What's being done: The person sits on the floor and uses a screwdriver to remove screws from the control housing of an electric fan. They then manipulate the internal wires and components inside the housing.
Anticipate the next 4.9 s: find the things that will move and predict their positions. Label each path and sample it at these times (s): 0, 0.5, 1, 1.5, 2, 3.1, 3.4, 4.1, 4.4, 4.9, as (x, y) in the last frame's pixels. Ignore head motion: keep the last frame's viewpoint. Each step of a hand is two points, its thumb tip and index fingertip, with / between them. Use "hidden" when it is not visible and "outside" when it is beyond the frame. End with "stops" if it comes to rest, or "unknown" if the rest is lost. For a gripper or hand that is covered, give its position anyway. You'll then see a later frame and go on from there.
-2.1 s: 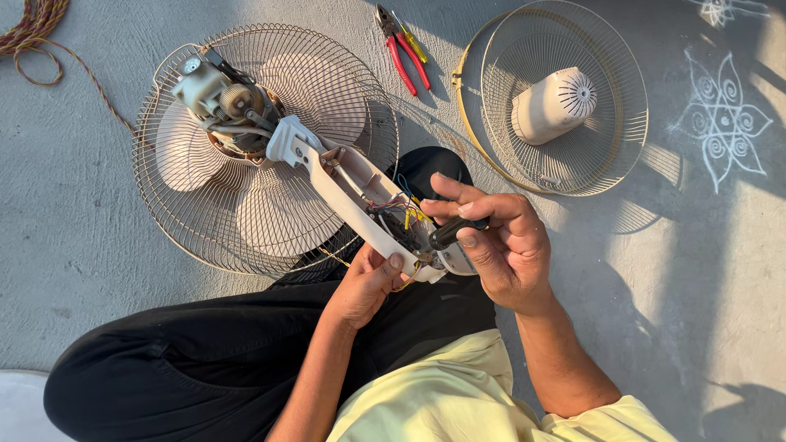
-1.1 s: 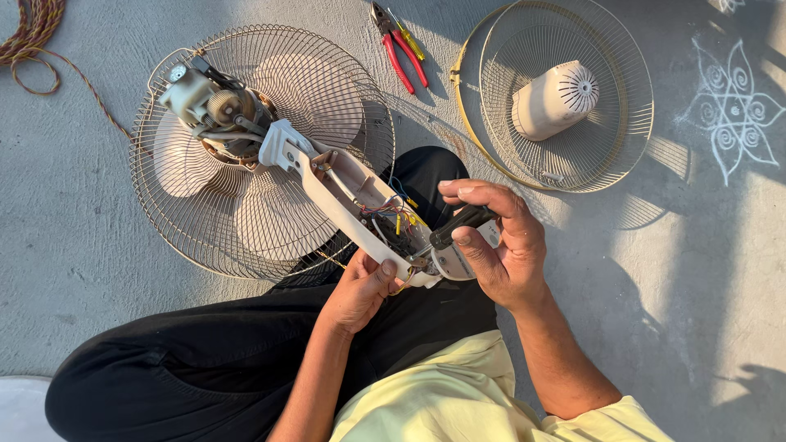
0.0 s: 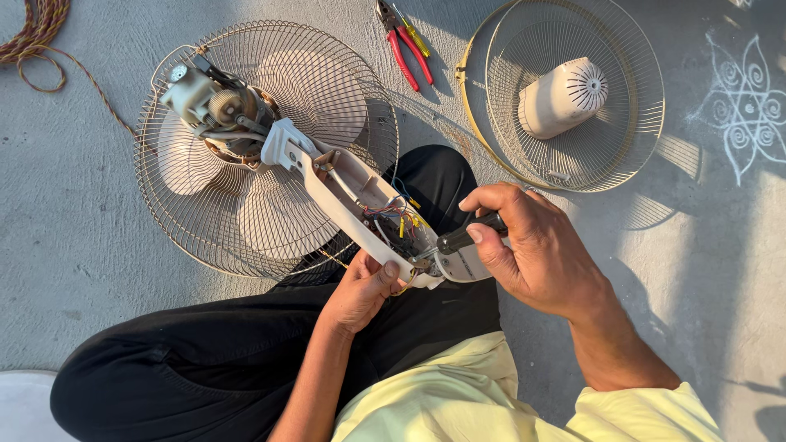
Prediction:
right hand: (469, 224)/(476, 208) (435, 249)/(476, 220) (434, 226)/(469, 216) (449, 236)/(458, 202) (457, 254)/(471, 219) (451, 192)/(465, 187) (447, 242)/(465, 201) (448, 221)/(461, 190) (446, 224)/(452, 191) (452, 251)/(434, 192)

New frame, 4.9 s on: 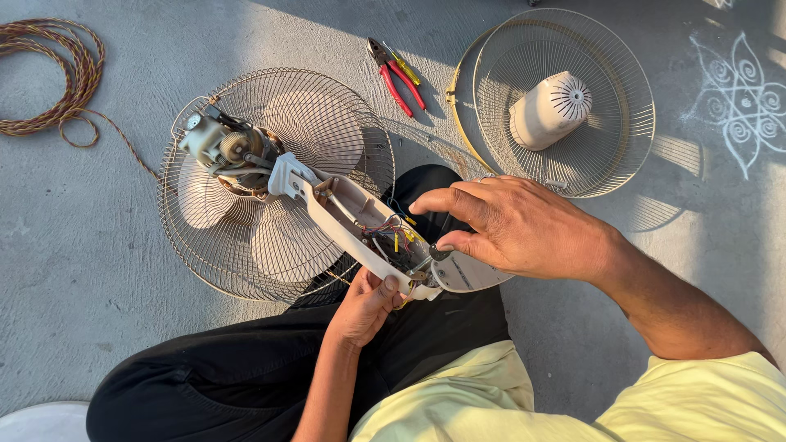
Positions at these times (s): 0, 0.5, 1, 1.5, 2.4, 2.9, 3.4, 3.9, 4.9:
black-handled screwdriver: (441, 248) (443, 248) (442, 247) (468, 236) (437, 265) stops
right hand: (441, 255)/(419, 201) (435, 245)/(433, 202) (448, 269)/(442, 225) (440, 255)/(437, 246) (439, 271)/(420, 257) (426, 272)/(424, 253) (437, 275)/(418, 259) stops

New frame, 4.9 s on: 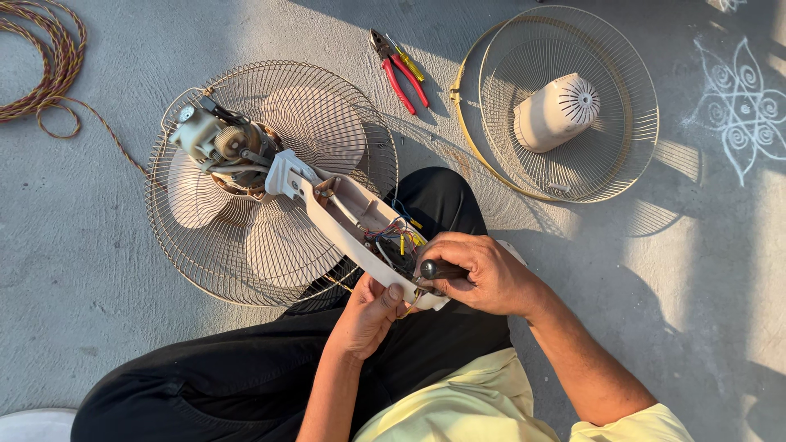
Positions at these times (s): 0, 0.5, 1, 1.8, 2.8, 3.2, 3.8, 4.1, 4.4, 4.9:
black-handled screwdriver: (441, 270) (439, 269) (441, 267) (443, 278) (449, 262) (498, 228) (491, 158) (469, 164) (458, 156) (446, 154)
small tan cord clamp: hidden hidden hidden hidden (422, 281) (456, 248) (464, 168) (450, 171) hidden hidden
oval beige cover plate: hidden hidden hidden hidden hidden (472, 277) (479, 274) (484, 270) stops
bundle of colored wires with yellow sleeves: (400, 233) (400, 233) (401, 233) (399, 236) (400, 236) (398, 238) (392, 248) (402, 249) stops
left hand: (399, 283)/(407, 273) (399, 283)/(406, 273) (398, 284)/(405, 270) (397, 284)/(405, 273) (397, 287)/(406, 272) (395, 288)/(404, 275) (387, 302)/(397, 284) (398, 310)/(410, 288) (407, 314)/(418, 289) (404, 317)/(421, 308)
right hand: (433, 284)/(424, 269) (429, 282)/(426, 267) (424, 286)/(428, 264) (434, 293)/(420, 276) (427, 280)/(424, 268) (467, 238)/(470, 232) (469, 169)/(471, 164) (453, 171)/(457, 166) (443, 164)/(448, 161) (431, 160)/(437, 158)

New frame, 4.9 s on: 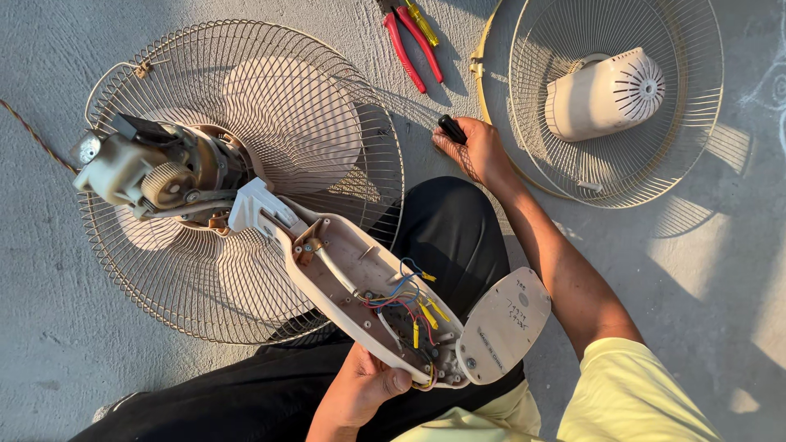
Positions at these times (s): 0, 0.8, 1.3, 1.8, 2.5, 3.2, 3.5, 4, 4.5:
electric fan with open control housing: (260, 217) (255, 224) (254, 227) (259, 220) (279, 226) (278, 237) stops
black-handled screwdriver: (453, 130) (448, 152) (463, 151) (549, 256) (536, 323) (509, 302) (512, 304) (509, 290) (448, 286)
oval beige cover plate: (504, 325) (500, 331) (501, 331) (499, 327) (510, 399) (526, 394) stops
bundle of colored wires with yellow sleeves: (413, 303) (409, 308) (410, 310) (409, 312) (414, 338) (434, 345) (434, 345) (434, 345) (417, 315)
twisted red and yellow power cord: (33, 133) (33, 133) (33, 133) (33, 133) (33, 133) outside (443, 423) (352, 398) (374, 394)
left hand: (405, 374)/(421, 345) (402, 380)/(415, 340) (405, 377)/(417, 338) (384, 368)/(401, 310) (402, 376)/(393, 314) (421, 437)/(414, 429) (436, 434)/outside (366, 412)/(352, 421) (404, 377)/(370, 366)
right hand: (434, 137)/(441, 132) (438, 156)/(440, 142) (444, 156)/(447, 149) (518, 266)/(511, 254) (520, 352)/(520, 331) (495, 331)/(500, 322) (494, 326)/(493, 321) (477, 322)/(475, 295) (418, 306)/(410, 296)

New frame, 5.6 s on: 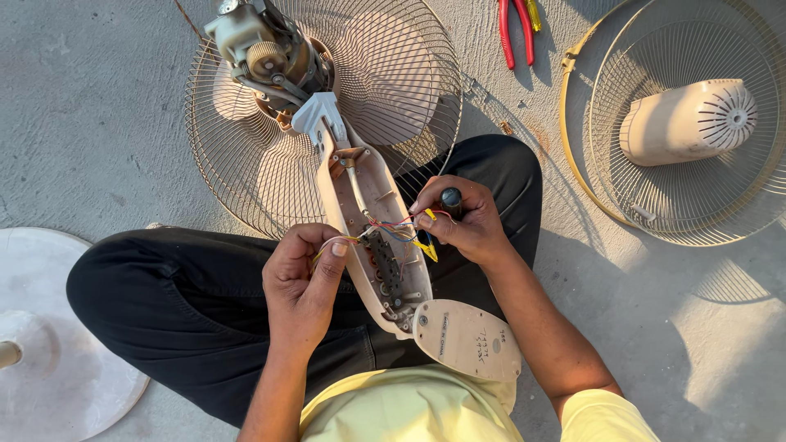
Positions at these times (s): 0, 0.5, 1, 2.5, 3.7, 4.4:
twisted red and yellow power cord: (334, 243) (320, 266) (321, 275) (332, 267) (333, 268) (338, 265)
left hand: (341, 246)/(341, 243) (348, 264)/(351, 274) (380, 308)/(341, 232) (389, 313)/(353, 243) (389, 311)/(330, 231) (392, 312)/(337, 235)

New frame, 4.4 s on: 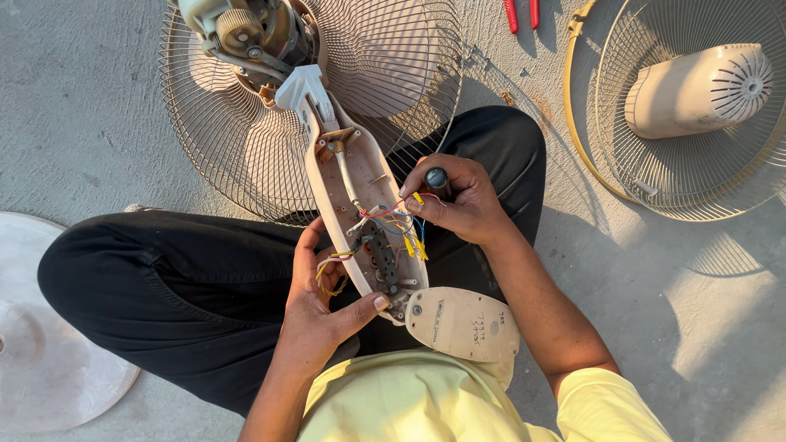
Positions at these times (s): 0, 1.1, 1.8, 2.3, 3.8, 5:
black-handled screwdriver: (437, 183) (435, 182) (437, 182) (437, 182) (438, 172) (412, 160)
twisted red and yellow power cord: (325, 268) (325, 268) (325, 268) (327, 267) (347, 291) (353, 292)
right hand: (411, 202)/(411, 196) (409, 202)/(410, 194) (409, 203)/(410, 194) (408, 203)/(409, 195) (410, 196)/(413, 185) (396, 170)/(401, 153)

